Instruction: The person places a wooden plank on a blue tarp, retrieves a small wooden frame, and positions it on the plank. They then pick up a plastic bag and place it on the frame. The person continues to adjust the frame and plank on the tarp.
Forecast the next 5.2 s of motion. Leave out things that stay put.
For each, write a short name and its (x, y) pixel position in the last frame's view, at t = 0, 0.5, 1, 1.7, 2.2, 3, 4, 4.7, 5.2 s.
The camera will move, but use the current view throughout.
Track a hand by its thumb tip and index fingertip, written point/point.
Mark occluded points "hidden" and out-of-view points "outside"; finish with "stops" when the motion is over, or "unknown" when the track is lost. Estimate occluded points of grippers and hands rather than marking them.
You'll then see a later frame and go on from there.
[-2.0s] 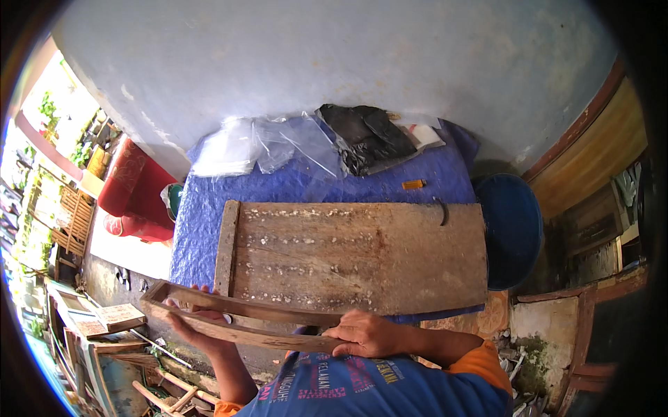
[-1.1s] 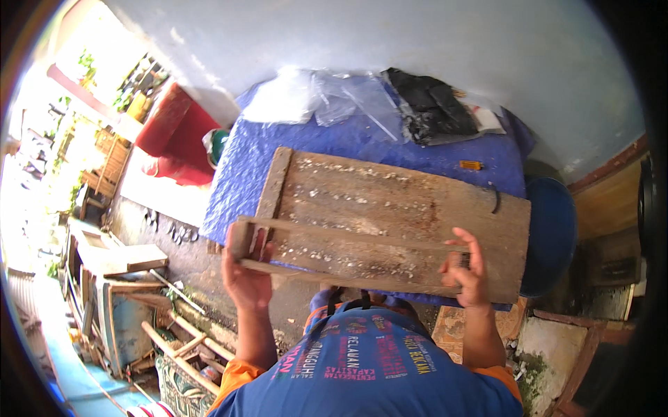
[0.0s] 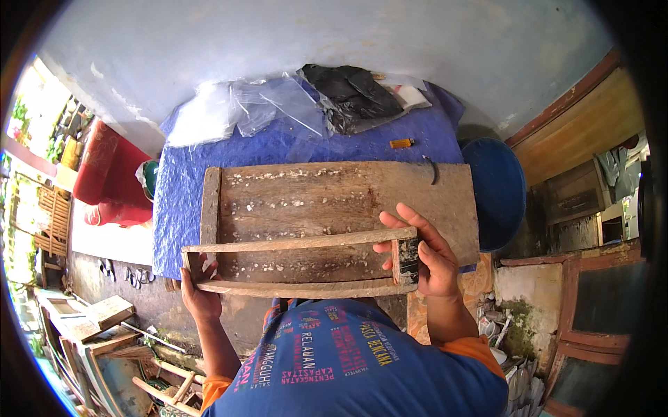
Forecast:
narrow rectangular wooden frame: (303, 265) (303, 229) (303, 217) (299, 212) (309, 200) stops
left hand: (180, 269)/(192, 253) (200, 236)/(205, 224) (208, 218)/(212, 206) (188, 221)/(201, 202) (226, 218)/(216, 196) (229, 218)/(214, 196) unknown
right hand: (422, 242)/(402, 205) (405, 207)/(399, 194) (396, 202)/(392, 203) (393, 207)/(397, 182) (398, 215)/(400, 193) (386, 208)/(397, 186) (388, 193)/(393, 190) stops

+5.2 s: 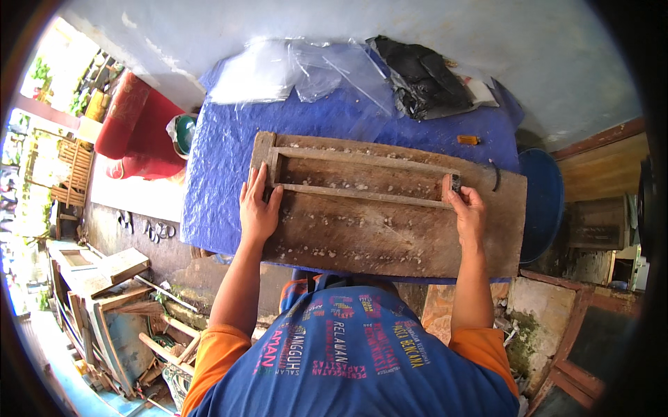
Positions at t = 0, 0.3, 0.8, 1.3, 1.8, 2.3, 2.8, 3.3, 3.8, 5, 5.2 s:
black plastic bag: (423, 80) (423, 80) (420, 71) (424, 15) (403, 57) (419, 66) (422, 72) stops
clear plastic sheet: (363, 85) (363, 85) (363, 85) (363, 85) (363, 85) (363, 85) (362, 82) (350, 79) (371, 86) (361, 199) (364, 254)
right hand: (451, 191)/(454, 188) (453, 175)/(463, 169) (433, 98)/(431, 95) (484, 29)/(481, 28) (457, 55)/(458, 52) (462, 88)/(468, 82) (381, 77)/(382, 73) (375, 87)/(381, 88) (383, 77)/(390, 81) (450, 230)/(446, 234) (442, 260)/(441, 261)

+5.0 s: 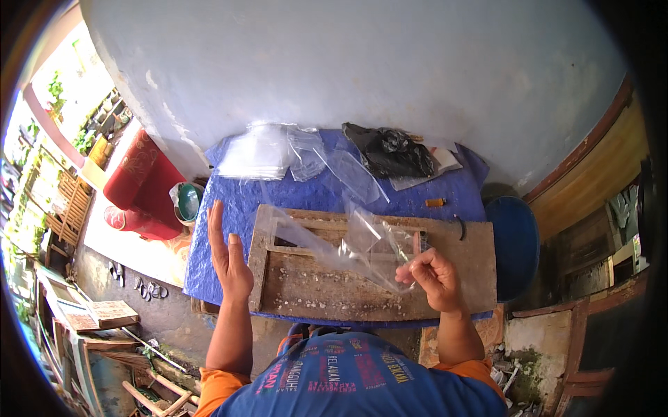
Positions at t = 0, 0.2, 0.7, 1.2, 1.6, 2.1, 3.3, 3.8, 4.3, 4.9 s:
clear plastic sheet: (342, 248) (346, 287) (347, 300) (345, 291) (345, 297) (364, 286) (276, 253) (291, 300) (309, 312) (324, 287)
left hand: (238, 234)/(225, 207) (295, 243)/(295, 201) (360, 267)/(360, 261) (348, 246)/(346, 241) (364, 258)/(355, 250) (353, 264)/(347, 262) (248, 265)/(266, 258) (217, 288)/(204, 276) (291, 307)/(292, 298) (254, 264)/(257, 259)
right hand: (414, 267)/(412, 271) (410, 289)/(410, 291) (401, 279)/(403, 271) (342, 304)/(390, 234) (313, 311)/(352, 287) (379, 259)/(376, 243) (305, 337)/(297, 313) (339, 287)/(338, 281) (334, 316)/(334, 312) (383, 288)/(381, 284)

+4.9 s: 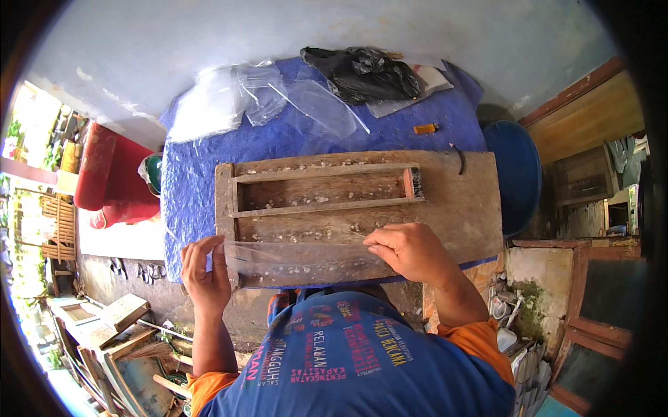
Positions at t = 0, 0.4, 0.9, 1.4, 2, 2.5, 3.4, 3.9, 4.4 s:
clear plastic sheet: (300, 261) (295, 260) (285, 268) (281, 146) (323, 182) (324, 178) (321, 186) stops
left hand: (216, 247)/(218, 241) (202, 264)/(206, 259) (198, 280)/(199, 274) (176, 180)/(176, 171) (258, 236)/(261, 230) (266, 245)/(254, 216) (266, 242)/(254, 210) (271, 230)/(256, 205) (278, 220)/(262, 201)
right hand: (372, 250)/(370, 244) (378, 275)/(374, 269) (378, 255)/(375, 251) (437, 127)/(434, 116) (414, 220)/(411, 212) (401, 218)/(412, 194) (382, 225)/(400, 192) (366, 216)/(384, 187) (362, 208)/(381, 184)

